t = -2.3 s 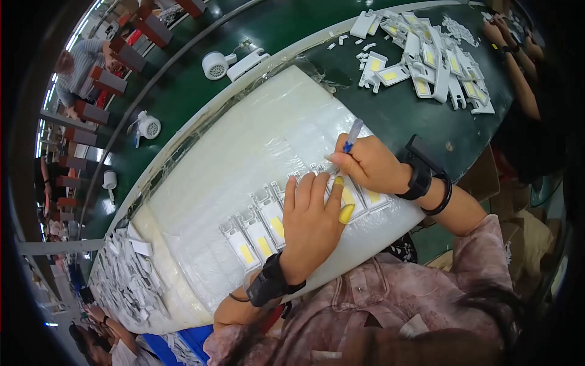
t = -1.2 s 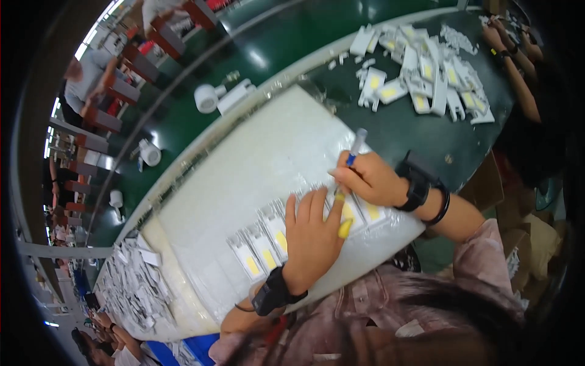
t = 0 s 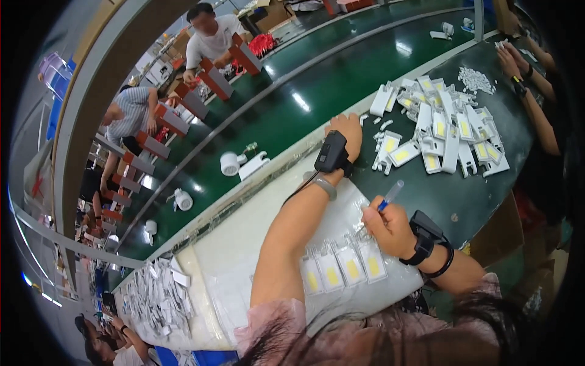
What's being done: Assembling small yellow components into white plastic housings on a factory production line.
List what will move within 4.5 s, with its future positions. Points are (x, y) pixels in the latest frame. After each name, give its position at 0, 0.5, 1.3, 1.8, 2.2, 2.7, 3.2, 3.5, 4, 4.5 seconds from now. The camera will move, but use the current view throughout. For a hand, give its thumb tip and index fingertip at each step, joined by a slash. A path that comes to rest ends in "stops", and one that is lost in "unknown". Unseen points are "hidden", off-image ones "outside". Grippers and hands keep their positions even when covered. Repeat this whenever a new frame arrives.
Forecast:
small screwdriver with clear and blue handle: (386, 201) (387, 195) (392, 187) (369, 275) (368, 247) (353, 233) (354, 236) (351, 235) (341, 225) (341, 230)
left hand: (350, 127)/(348, 121) (278, 226)/(281, 222) (318, 261)/(323, 250) (323, 264)/(326, 253) (324, 274)/(326, 255) (328, 275)/(327, 254) (326, 275)/(327, 256) (326, 274)/(327, 255) (329, 275)/(334, 256) (329, 277)/(334, 255)
right hand: (366, 213)/(369, 223) (367, 204)/(372, 218) (374, 192)/(375, 209) (351, 279)/(345, 278) (349, 261)/(352, 264) (336, 242)/(340, 243) (339, 246)/(342, 246) (337, 244)/(340, 246) (327, 237)/(333, 244) (325, 244)/(331, 245)

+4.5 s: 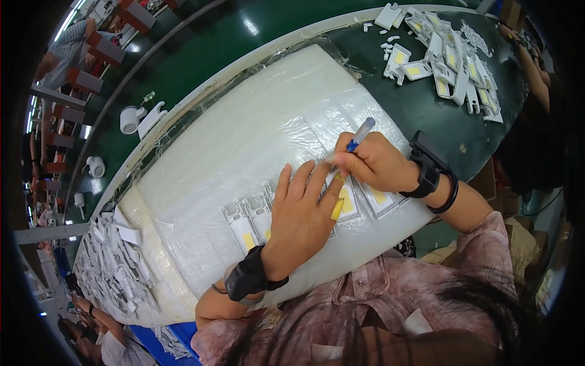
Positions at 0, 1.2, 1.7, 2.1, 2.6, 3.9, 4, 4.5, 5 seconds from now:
small screwdriver with clear and blue handle: (355, 143) (380, 133) (367, 133) (383, 143) (357, 146) (228, 112) (227, 106) (221, 126) (220, 132)
white lamp head wired to battery housing: (142, 119) (114, 143) (239, 185) stops
white lamp head wired to battery housing: (94, 167) (94, 167) (94, 167) (95, 174) (107, 134) (200, 137) (202, 136) (200, 153) (200, 147)
left hand: (329, 208)/(339, 177) (161, 120)/(153, 115) (102, 147)/(95, 146) (101, 167)/(90, 176) (101, 131)/(107, 131) (223, 169)/(194, 135) (221, 170)/(199, 139) (183, 160)/(172, 135) (196, 155)/(185, 131)
right hand: (335, 161)/(337, 163) (370, 120)/(366, 141) (360, 125)/(366, 144) (362, 126)/(371, 148) (327, 133)/(338, 154) (191, 126)/(214, 136) (193, 119)/(207, 131) (203, 153)/(203, 143) (207, 160)/(206, 145)

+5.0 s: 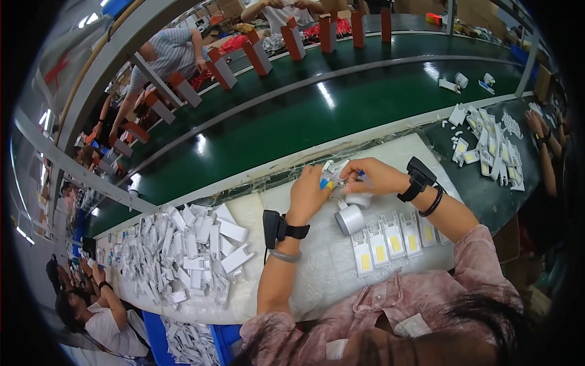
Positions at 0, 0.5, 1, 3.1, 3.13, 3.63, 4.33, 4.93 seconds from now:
small screwdriver with clear and blue handle: (361, 176) (364, 175) (380, 154) (395, 179) (395, 179) (397, 184) stops
white lamp head wired to battery housing: (335, 182) (336, 166) (330, 168) (366, 158) (366, 158) (370, 162) stops
left hand: (326, 187)/(322, 168) (337, 165)/(331, 150) (330, 154)/(335, 151) (366, 168)/(367, 156) (366, 167)/(368, 157) (371, 171)/(372, 164) (373, 174)/(375, 170) (374, 174)/(374, 174)
right hand: (348, 191)/(345, 181) (348, 185)/(345, 182) (363, 153)/(362, 144) (378, 172)/(377, 164) (378, 172)/(377, 164) (383, 174)/(379, 166) (387, 179)/(384, 171) (385, 178)/(383, 172)

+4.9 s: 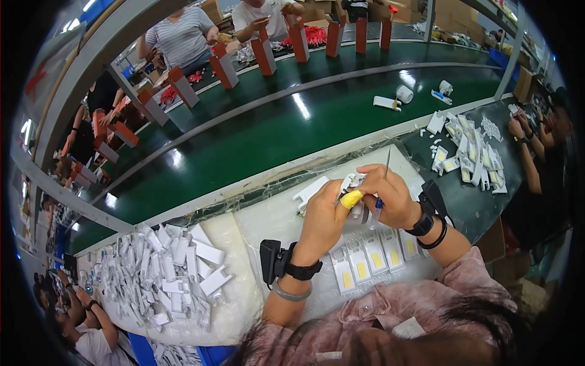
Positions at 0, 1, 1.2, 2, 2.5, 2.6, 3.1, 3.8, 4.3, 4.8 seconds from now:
small screwdriver with clear and blue handle: (379, 202) (340, 207) (323, 209) (326, 185) (346, 185) (346, 177) (356, 178) (369, 197) stops
white lamp head wired to battery housing: (310, 194) (310, 194) (311, 225) (296, 208) (288, 198) (286, 200) (307, 184) (332, 185) (338, 188) (339, 190)
white lamp head wired to battery housing: (351, 188) (254, 176) (248, 178) (209, 166) stops
left hand: (351, 192)/(351, 192) (247, 173)/(249, 165) (247, 176)/(240, 167) (295, 184)/(300, 171) (302, 185)/(308, 182) (303, 188)/(310, 183) (313, 177)/(313, 161) (334, 197)/(331, 166) (339, 200)/(338, 172) (340, 198)/(339, 172)
right hand: (363, 195)/(360, 190) (328, 209)/(324, 201) (310, 218)/(314, 210) (305, 193)/(307, 192) (333, 202)/(329, 195) (335, 203)/(331, 197) (335, 172)/(335, 164) (346, 191)/(346, 184) (350, 190)/(349, 184) (352, 191)/(350, 184)

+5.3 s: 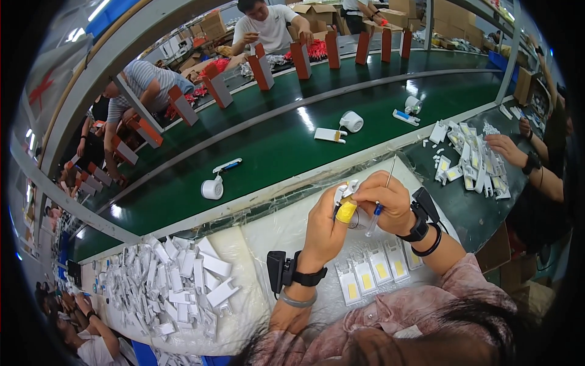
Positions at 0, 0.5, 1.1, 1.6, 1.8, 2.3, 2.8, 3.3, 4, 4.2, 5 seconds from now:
small screwdriver with clear and blue handle: (378, 210) (373, 205) (381, 198) (387, 196) (385, 198) (385, 202) (384, 204) (390, 203) (389, 204) (388, 203) (357, 199)
white lamp head wired to battery housing: (346, 201) (346, 200) (329, 199) (304, 193) (313, 202) (311, 206) (309, 205) (246, 169) (217, 181) stops
white lamp head wired to battery housing: (339, 129) (339, 129) (339, 129) (339, 129) (339, 129) (339, 129) (339, 129) (339, 129) (300, 144) (304, 143) (330, 205)
left hand: (349, 206)/(344, 187) (345, 197)/(348, 191) (327, 197)/(320, 192) (290, 180)/(297, 189) (282, 178)/(304, 190) (296, 186)/(313, 194) (296, 183)/(311, 193) (232, 167)/(218, 164) (291, 169)/(286, 161) (294, 165)/(290, 157) (328, 217)/(330, 212)
right hand: (357, 204)/(356, 197) (354, 201)/(353, 195) (364, 197)/(363, 190) (370, 196)/(370, 191) (370, 199)/(370, 194) (370, 203)/(370, 198) (370, 203)/(369, 200) (375, 204)/(375, 200) (378, 204)/(377, 200) (375, 204)/(374, 201) (341, 216)/(337, 204)

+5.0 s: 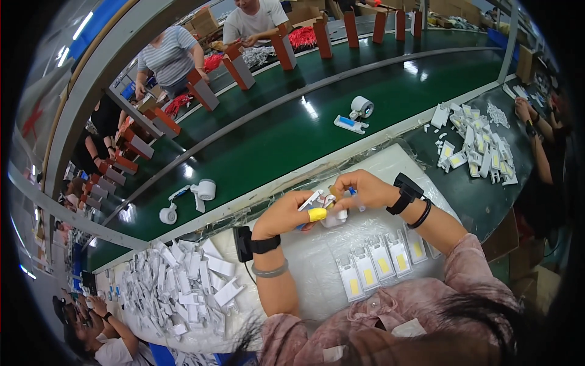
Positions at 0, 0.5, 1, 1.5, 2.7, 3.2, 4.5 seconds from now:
small screwdriver with clear and blue handle: (354, 193) (368, 186) (364, 182) (372, 190) hidden (376, 194) (379, 202)
white lamp head wired to battery housing: (322, 205) (316, 183) (313, 176) (326, 181) (342, 187) (344, 183) (353, 187)
left hand: (323, 215)/(326, 208) (311, 183)/(316, 166) (317, 177)/(318, 168) (334, 188)/(334, 172) (341, 201)/(339, 169) (348, 189)/(346, 171) (355, 189)/(357, 178)
right hand: (338, 212)/(334, 200) (348, 202)/(345, 205) (349, 179)/(356, 172) (353, 182)/(352, 174) unknown

